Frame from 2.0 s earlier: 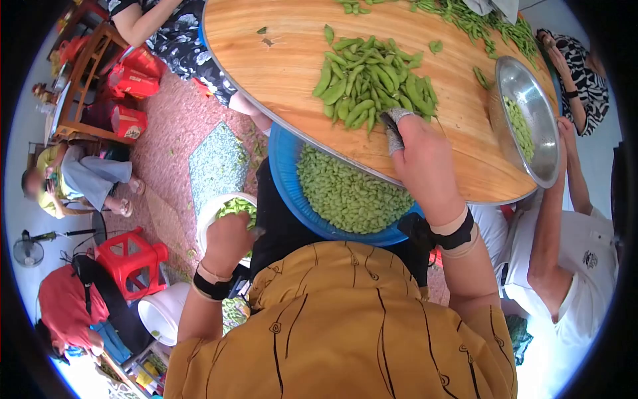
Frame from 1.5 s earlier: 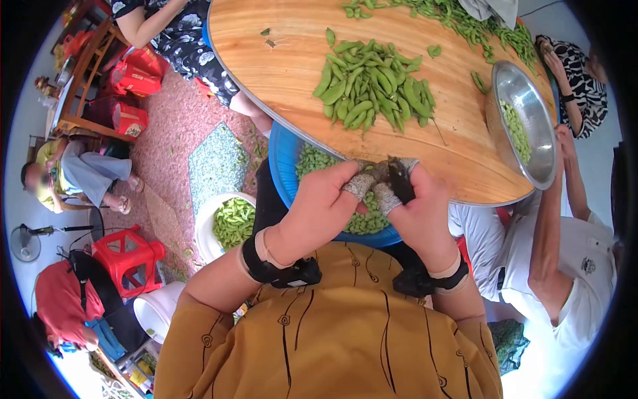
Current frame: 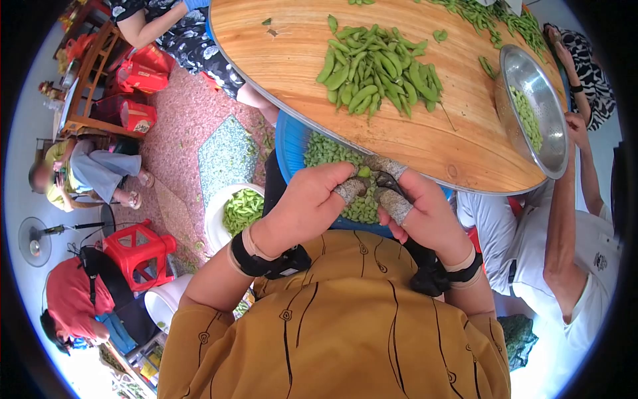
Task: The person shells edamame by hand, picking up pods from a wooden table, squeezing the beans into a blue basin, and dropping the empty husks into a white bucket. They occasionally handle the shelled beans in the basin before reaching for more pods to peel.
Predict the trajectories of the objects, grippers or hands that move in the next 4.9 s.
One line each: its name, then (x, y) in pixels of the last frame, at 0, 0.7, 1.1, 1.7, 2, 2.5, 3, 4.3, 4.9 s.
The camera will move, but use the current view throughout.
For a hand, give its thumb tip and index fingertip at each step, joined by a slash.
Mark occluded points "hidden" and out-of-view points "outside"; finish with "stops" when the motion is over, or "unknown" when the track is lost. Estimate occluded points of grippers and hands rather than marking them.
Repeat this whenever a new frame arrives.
small black knife: (390, 184) (387, 202) (415, 177) (467, 111) (480, 117) (462, 140) (429, 173) (403, 213) (383, 186)
green edamame pod: (365, 174) (373, 186) (326, 198) hidden hidden hidden hidden hidden hidden
green edamame pod: hidden hidden hidden (438, 106) (453, 70) (436, 134) (402, 158) (377, 179) (362, 200)
left hand: (338, 191)/(356, 182) (350, 179)/(355, 188) (324, 186)/(336, 190) (326, 182)/(332, 173) (400, 118)/(420, 96) (431, 125)/(443, 113) (395, 180)/(403, 184) (359, 198)/(363, 182) (341, 213)/(362, 206)
right hand: (388, 200)/(371, 185) (388, 205)/(381, 180) (402, 186)/(409, 172) (448, 115)/(452, 106) (463, 104)/(462, 94) (447, 131)/(441, 120) (425, 200)/(408, 157) (398, 202)/(381, 191) (376, 200)/(384, 186)

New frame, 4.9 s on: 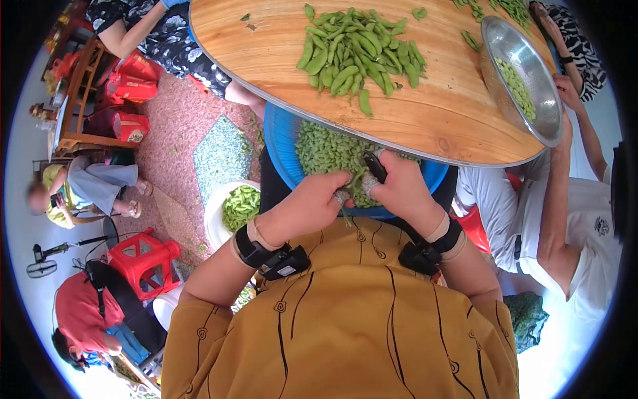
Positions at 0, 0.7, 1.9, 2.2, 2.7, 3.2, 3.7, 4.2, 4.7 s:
small black knife: (375, 167) (386, 181) (396, 156) (386, 162) (393, 184) (381, 171) (380, 170) (383, 174) (405, 82)
green edamame pod: (354, 183) (359, 202) hidden hidden hidden hidden hidden hidden hidden
green edamame pod: (365, 103) (365, 103) (357, 140) (359, 147) (365, 161) (358, 166) (359, 175) (350, 185) hidden
left hand: (334, 197)/(354, 189) (352, 200)/(359, 204) (345, 160)/(364, 145) (335, 174)/(357, 157) (356, 180)/(361, 175) (348, 179)/(356, 175) (331, 191)/(348, 188) (333, 201)/(342, 201) (286, 170)/(282, 155)
right hand: (368, 182)/(375, 167) (369, 184)/(369, 193) (386, 174)/(386, 151) (384, 183)/(375, 157) (382, 174)/(364, 166) (385, 189)/(365, 173) (379, 187)/(387, 170) (365, 193)/(366, 189) (404, 92)/(412, 84)

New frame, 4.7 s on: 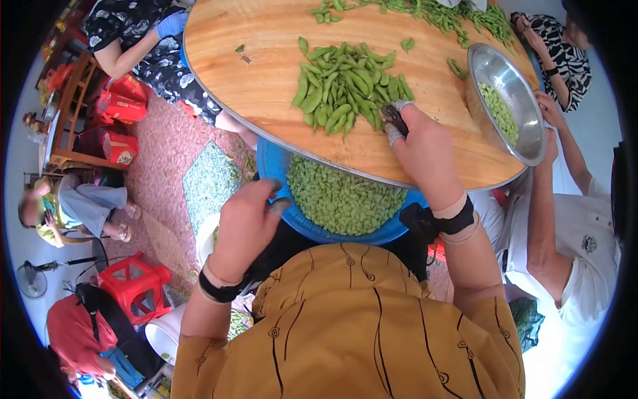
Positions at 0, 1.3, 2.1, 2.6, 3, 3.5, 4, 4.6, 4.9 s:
small black knife: (395, 120) (455, 205) (425, 233) (412, 219) (407, 220) (423, 207) (401, 194) (392, 220) (386, 235)
green edamame pod: hidden hidden hidden hidden (364, 128) (391, 159) (374, 182) (369, 207) (357, 207)
left hand: (282, 206)/(278, 192) (334, 155)/(339, 134) (346, 153)/(348, 133) (344, 149)/(344, 131) (351, 153)/(351, 138) (360, 170)/(364, 154) (358, 206)/(365, 200) (350, 222)/(349, 215) (348, 220)/(343, 214)
right hand: (394, 129)/(402, 121) (447, 207)/(453, 194) (423, 238)/(424, 226) (408, 228)/(413, 216) (402, 231)/(407, 220) (407, 213)/(410, 205) (397, 204)/(389, 200) (385, 219)/(372, 210) (369, 215)/(355, 205)

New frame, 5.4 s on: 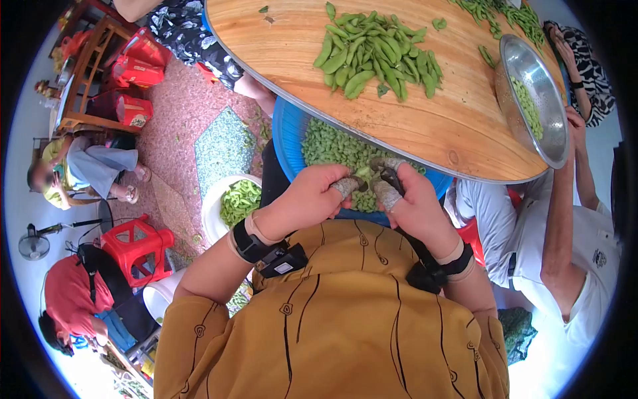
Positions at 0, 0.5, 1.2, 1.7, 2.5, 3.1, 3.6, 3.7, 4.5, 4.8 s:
small black knife: (391, 180) (381, 180) (390, 156) (392, 122) (469, 188) (425, 155) (406, 168) (404, 169) (391, 182) (393, 203)
green edamame pod: (365, 175) (359, 189) hidden hidden hidden hidden hidden hidden hidden hidden
green edamame pod: (358, 82) (358, 82) (358, 82) (358, 82) (371, 80) (393, 170) (387, 152) (387, 156) (375, 165) (366, 176)
left hand: (349, 188)/(354, 192) (339, 197)/(355, 198) (261, 188)/(263, 179) (343, 103)/(331, 100) (336, 107)/(334, 99) (382, 179)/(392, 185) (359, 180)/(385, 165) (354, 169)/(378, 159) (349, 182)/(355, 174) (346, 185)/(360, 185)
right hand: (379, 191)/(373, 184) (374, 193)/(380, 176) (387, 168)/(392, 153) (403, 136)/(401, 121) (459, 195)/(464, 172) (407, 167)/(396, 151) (408, 192)/(390, 161) (408, 193)/(390, 163) (391, 191)/(377, 184) (390, 194)/(377, 187)

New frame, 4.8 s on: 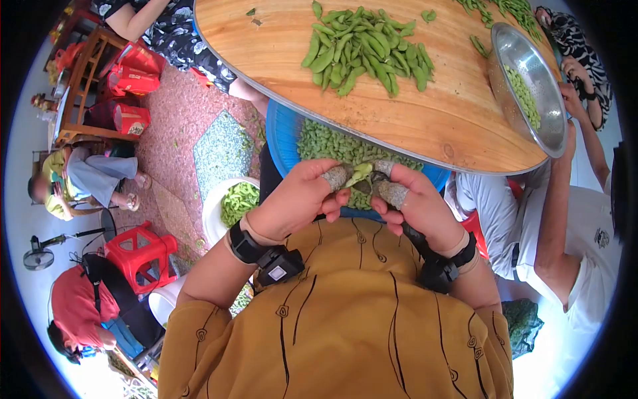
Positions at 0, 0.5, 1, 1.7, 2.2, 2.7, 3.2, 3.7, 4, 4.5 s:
small black knife: (389, 199) (371, 174) (365, 178) (365, 185) (369, 179) (381, 180) (454, 91) (458, 98) stops
green edamame pod: (360, 174) (353, 189) (350, 179) (351, 182) (354, 178) (319, 169) hidden hidden hidden hidden
left hand: (340, 184)/(354, 183) (330, 201)/(346, 199) (328, 195)/(348, 187) (334, 200)/(346, 196) (333, 199)/(346, 182) (298, 183)/(310, 179) (248, 204)/(240, 184) (348, 211)/(346, 90) (346, 224)/(356, 81) (375, 254)/(404, 148)
right hand: (385, 190)/(371, 184) (369, 191)/(375, 176) (365, 190)/(371, 180) (366, 198)/(372, 182) (370, 194)/(373, 175) (384, 189)/(381, 170) (441, 97)/(446, 84) (334, 50)/(270, 48) (314, 36)/(216, 115) (325, 109)/(274, 153)

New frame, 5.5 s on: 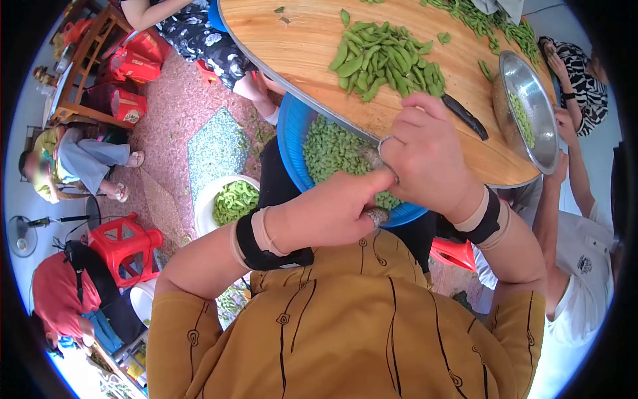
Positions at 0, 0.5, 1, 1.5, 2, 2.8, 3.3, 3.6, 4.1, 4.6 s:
left hand: (369, 220)/(392, 188) (355, 220)/(368, 197) (353, 188)/(359, 167) (365, 171)/(370, 134) (358, 186)/(385, 135) (387, 203)/(397, 184) (353, 147)/(338, 75) (359, 155)/(386, 112) (369, 152)/(383, 117) (362, 217)/(356, 197)
right hand: (392, 169)/(397, 162) (389, 170)/(371, 152) (375, 219)/(360, 203) (376, 260)/(352, 201) (369, 195)/(371, 182) (353, 222)/(343, 203) (382, 180)/(390, 132) (362, 143)/(336, 137) (361, 150)/(322, 151) (386, 166)/(382, 144)

